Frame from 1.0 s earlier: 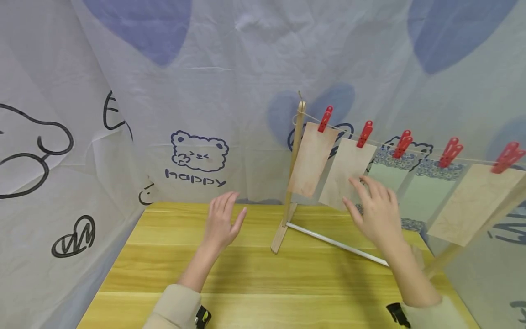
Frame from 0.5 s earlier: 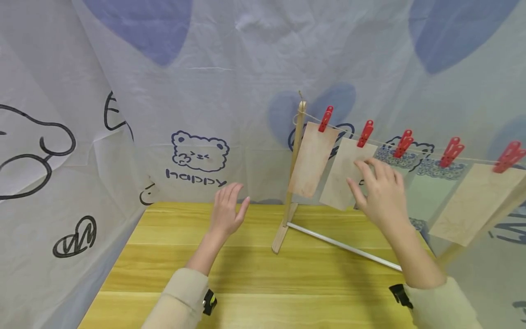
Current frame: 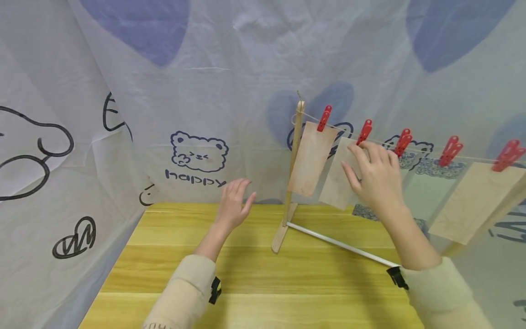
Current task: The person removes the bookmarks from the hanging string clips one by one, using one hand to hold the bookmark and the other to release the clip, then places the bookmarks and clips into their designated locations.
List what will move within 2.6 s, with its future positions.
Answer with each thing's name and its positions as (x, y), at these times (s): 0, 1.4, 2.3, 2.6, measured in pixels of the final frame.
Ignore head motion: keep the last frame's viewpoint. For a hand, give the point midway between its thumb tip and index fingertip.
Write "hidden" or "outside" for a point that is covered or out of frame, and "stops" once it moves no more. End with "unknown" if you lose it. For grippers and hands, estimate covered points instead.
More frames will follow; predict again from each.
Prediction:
left hand: (252, 186) (276, 180) (286, 176) (289, 176)
right hand: (341, 156) (328, 121) (321, 114) (322, 111)

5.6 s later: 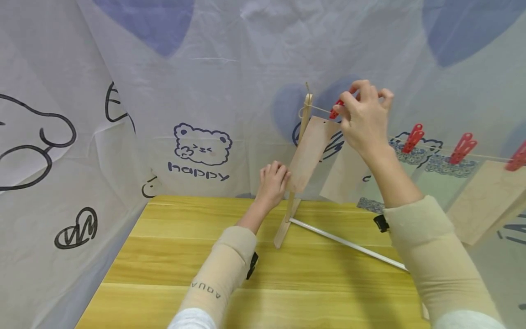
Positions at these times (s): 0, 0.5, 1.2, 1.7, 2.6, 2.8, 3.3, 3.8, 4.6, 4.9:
pinkish beige bookmark: (311, 155) (308, 155) (304, 155) (297, 158) (277, 166) (272, 169) (262, 176) (248, 184) (228, 198) (221, 203)
red clothespin: (338, 108) (339, 107) (341, 108) (340, 118) (336, 145) (334, 150) (330, 162) (325, 177) (320, 201) (318, 211)
left hand: (287, 174) (283, 173) (281, 175) (273, 177) (257, 186) (251, 189) (242, 196) (231, 203) (214, 217) (207, 221)
right hand: (334, 106) (335, 105) (338, 106) (336, 117) (330, 145) (328, 151) (323, 162) (316, 177) (311, 199) (308, 208)

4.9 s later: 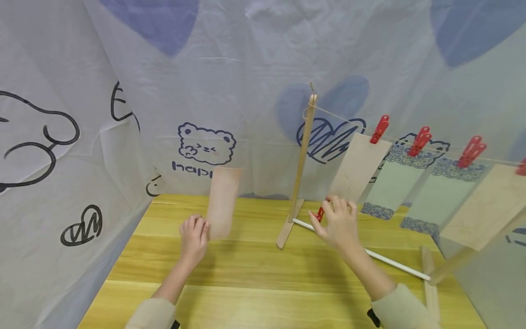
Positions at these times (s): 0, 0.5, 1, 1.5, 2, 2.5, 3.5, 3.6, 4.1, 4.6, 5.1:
pinkish beige bookmark: (224, 203) (209, 212) (197, 219) (184, 231) (174, 242) (164, 250) (151, 266) (151, 267) (147, 270) stops
red clothespin: (321, 213) (318, 228) (316, 239) (312, 251) (310, 258) (308, 264) (305, 271) (305, 271) (303, 272) hidden hidden
left hand: (209, 221) (199, 229) (187, 237) (174, 248) (161, 258) (149, 266) (135, 277) (134, 278) (131, 280) stops
right hand: (311, 209) (309, 224) (306, 232) (303, 244) (300, 250) (299, 255) (295, 261) (295, 261) (294, 264) (297, 258) (298, 257)

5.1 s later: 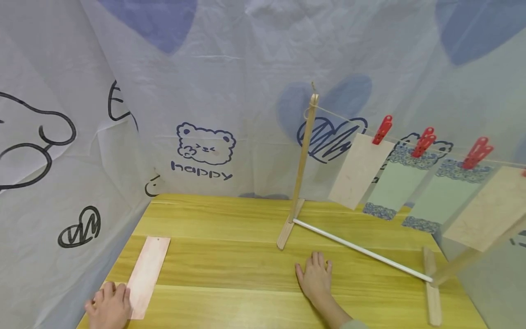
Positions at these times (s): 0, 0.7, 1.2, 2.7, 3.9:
left hand: (131, 284) (132, 287) (135, 287) (161, 262) (225, 234)
right hand: (299, 258) (299, 260) (299, 259) (303, 245) (323, 220)

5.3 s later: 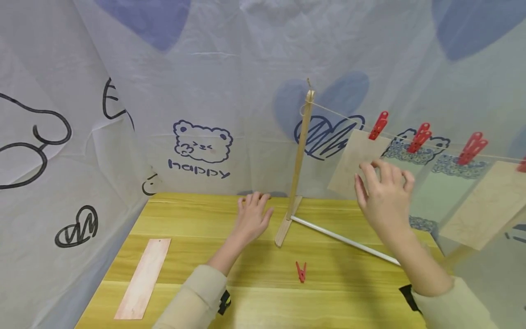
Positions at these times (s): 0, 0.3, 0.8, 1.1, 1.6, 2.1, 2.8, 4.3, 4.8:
left hand: (270, 200) (279, 196) (291, 189) (298, 189) (309, 184) (319, 180) (326, 179) (331, 188) (328, 186)
right hand: (353, 170) (359, 161) (363, 147) (365, 139) (372, 125) (372, 120) (374, 117) (376, 118) (378, 118)

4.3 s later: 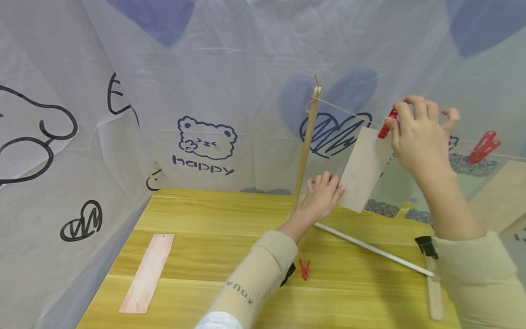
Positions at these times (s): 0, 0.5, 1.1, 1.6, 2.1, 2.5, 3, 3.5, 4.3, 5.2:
pale cream bookmark: (365, 169) (361, 168) (361, 168) (362, 168) (363, 169) (362, 169) (357, 167) (351, 167) (334, 175) (310, 180)
red clothespin: (388, 123) (388, 124) (390, 122) (392, 120) (393, 118) (395, 119) (398, 117) (400, 119) (389, 137) (376, 159)
left hand: (336, 186) (333, 184) (333, 185) (333, 185) (333, 187) (331, 186) (328, 184) (322, 185) (307, 192) (287, 198)
right hand: (384, 115) (386, 116) (387, 114) (392, 110) (394, 109) (398, 109) (400, 108) (401, 111) (387, 131) (369, 156)

